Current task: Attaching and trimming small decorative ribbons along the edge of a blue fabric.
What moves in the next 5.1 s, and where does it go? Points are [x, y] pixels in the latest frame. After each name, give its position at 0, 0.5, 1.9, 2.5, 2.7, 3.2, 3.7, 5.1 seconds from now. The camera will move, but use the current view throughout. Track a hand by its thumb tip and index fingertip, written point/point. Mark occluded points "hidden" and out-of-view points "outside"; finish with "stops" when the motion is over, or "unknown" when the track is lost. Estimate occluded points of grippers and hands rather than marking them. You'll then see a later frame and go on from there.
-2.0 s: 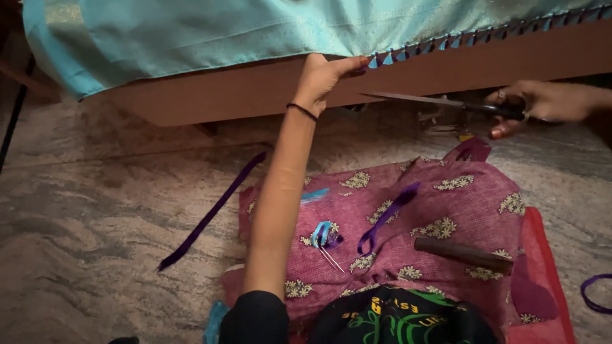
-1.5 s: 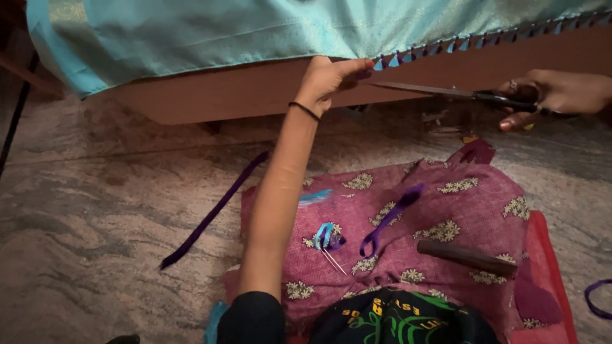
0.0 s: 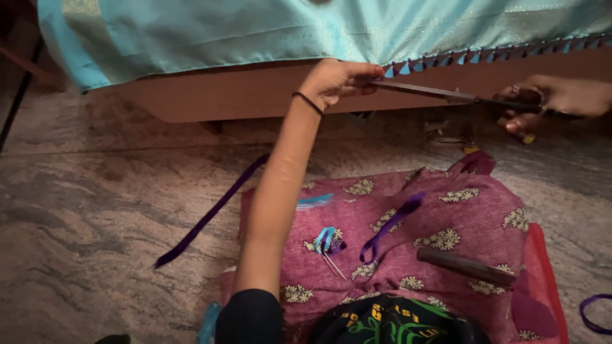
large black-handled scissors: [471, 97] [473, 96] [460, 93] [460, 100] [465, 104] [462, 101] [458, 101] [462, 116]
left hand: [375, 67]/[377, 71] [373, 67]/[377, 71] [371, 73]/[375, 79] [369, 76]/[373, 80] [369, 75]/[373, 79] [371, 77]/[375, 81] stops
right hand: [505, 129]/[497, 106] [510, 127]/[506, 110] [500, 115]/[491, 107] [501, 122]/[490, 110] [508, 131]/[502, 124] [505, 122]/[493, 117] [501, 126]/[484, 116] [501, 145]/[493, 134]

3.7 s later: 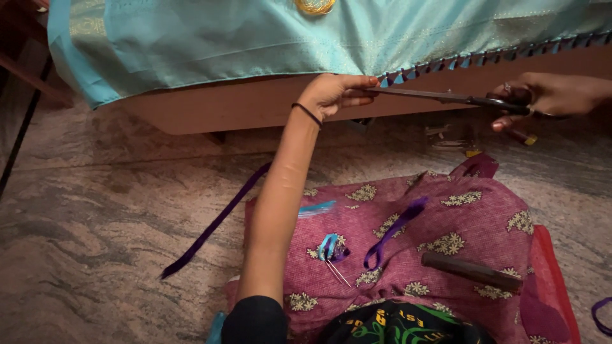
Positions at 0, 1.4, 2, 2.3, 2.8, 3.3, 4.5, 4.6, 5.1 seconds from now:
large black-handled scissors: [459, 98] [464, 113] [422, 267] [418, 285] [420, 267] stops
light blue silk fabric with tassels: [304, 37] [305, 36] [300, 37] [303, 31] [310, 28] [307, 30] [321, 25] stops
left hand: [370, 77]/[374, 81] [368, 80]/[370, 80] [375, 79]/[376, 90] [371, 77]/[375, 87] [375, 87]/[376, 86] [376, 89]/[375, 84] [453, 97]/[441, 91] [448, 95]/[430, 91] [384, 85]/[383, 74]
right hand: [504, 122]/[487, 112] [505, 141]/[496, 130] [456, 286]/[456, 271] [462, 302]/[447, 292] [394, 97]/[391, 86] [383, 75]/[374, 83] [395, 96]/[402, 79] [392, 91]/[403, 75] [393, 78]/[383, 84]

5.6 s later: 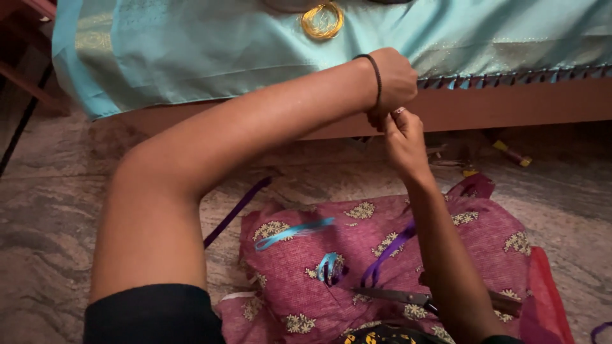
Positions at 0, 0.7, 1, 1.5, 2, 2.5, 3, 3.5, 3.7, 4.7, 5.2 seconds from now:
large black-handled scissors: [416, 298] [416, 298] [416, 298] [415, 314] [421, 241] [411, 176] [398, 164] [399, 160] stops
light blue silk fabric with tassels: [314, 48] [312, 49] [308, 54] [251, 51] [258, 60] [247, 66] [238, 71] [241, 64] [238, 64] [235, 67] [233, 65]
left hand: [372, 126]/[379, 103] [371, 122]/[374, 102] [387, 105]/[381, 105] [389, 100]/[393, 96] [384, 95]/[386, 94] [384, 85]/[381, 84] [379, 76]/[375, 79] [381, 68]/[382, 67] [379, 66]/[380, 64] [378, 66]/[377, 65] [377, 62]/[380, 60]
right hand: [386, 111]/[376, 120] [384, 117]/[374, 125] [398, 227]/[400, 228] [453, 342]/[441, 327] [440, 261]/[430, 258] [417, 194]/[430, 199] [401, 190]/[418, 195] [398, 192]/[414, 194] [395, 189]/[413, 193] [391, 185]/[409, 194] [391, 185]/[406, 193]

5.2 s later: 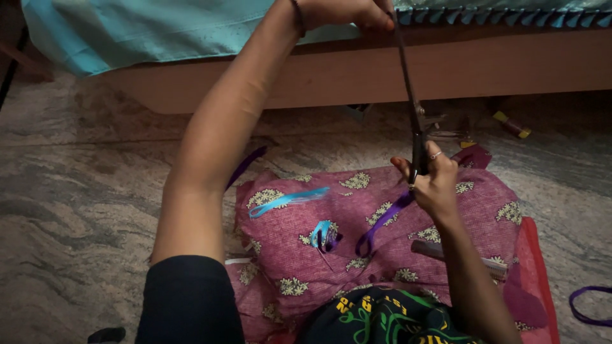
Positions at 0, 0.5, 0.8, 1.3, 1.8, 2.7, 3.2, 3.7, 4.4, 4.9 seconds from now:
light blue silk fabric with tassels: [234, 25] [236, 21] [235, 20] [235, 21] [234, 22] [232, 9] stops
left hand: [389, 22]/[392, 20] [390, 22]/[393, 19] [392, 26]/[393, 22] [390, 24]/[394, 21] [392, 25]/[393, 21] [390, 26]/[391, 22] [384, 29]/[386, 27] [383, 31]/[388, 27] [381, 35]/[383, 30] [381, 36]/[385, 36]
right hand: [397, 157]/[412, 166] [399, 156]/[414, 167] [404, 158]/[417, 167] [398, 159]/[414, 166] [399, 158]/[414, 166] [395, 158]/[409, 166] [395, 167]/[414, 174] [392, 166]/[414, 171] [399, 161]/[413, 169] [397, 167]/[422, 175]

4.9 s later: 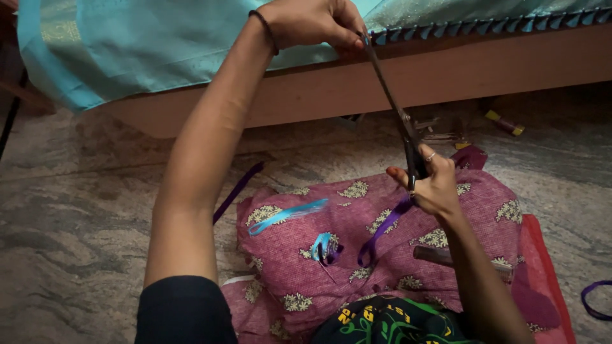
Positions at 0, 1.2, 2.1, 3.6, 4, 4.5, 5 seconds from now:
large black-handled scissors: [402, 117] [406, 119] [424, 119] [409, 122] stops
left hand: [360, 45]/[364, 44] [358, 47]/[363, 45] [359, 51]/[362, 48] [351, 55]/[359, 52] [355, 55]/[361, 54] stops
right hand: [391, 170]/[416, 176] [396, 170]/[419, 172] [410, 167]/[435, 170] [398, 172]/[419, 171] stops

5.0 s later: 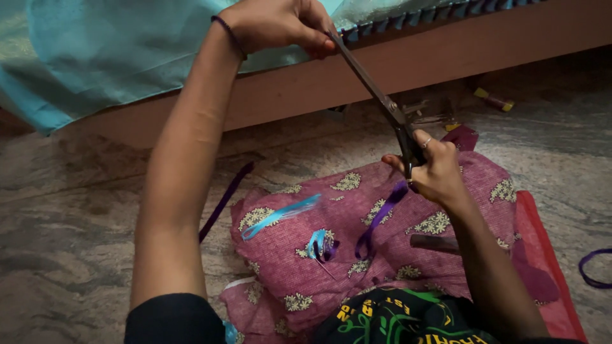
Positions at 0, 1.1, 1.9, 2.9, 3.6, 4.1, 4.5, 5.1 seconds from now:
large black-handled scissors: [392, 109] [389, 108] [391, 110] [419, 162] [428, 120] [429, 178] [407, 236] [438, 101]
light blue silk fabric with tassels: [182, 42] [183, 39] [182, 45] [249, 45] [235, 54] [250, 34] [246, 33] [244, 56]
left hand: [329, 45]/[333, 43] [329, 47]/[338, 45] [331, 48]/[337, 49] [312, 69]/[317, 81] [312, 50]/[321, 50] [329, 52]/[331, 64] [320, 54]/[321, 60] [332, 64]/[327, 70]
right hand: [387, 158]/[405, 158] [384, 157]/[403, 157] [384, 158]/[403, 159] [422, 201]/[440, 201] [460, 156]/[461, 150] [446, 206]/[446, 194] [435, 257]/[421, 231] [482, 132]/[486, 113]

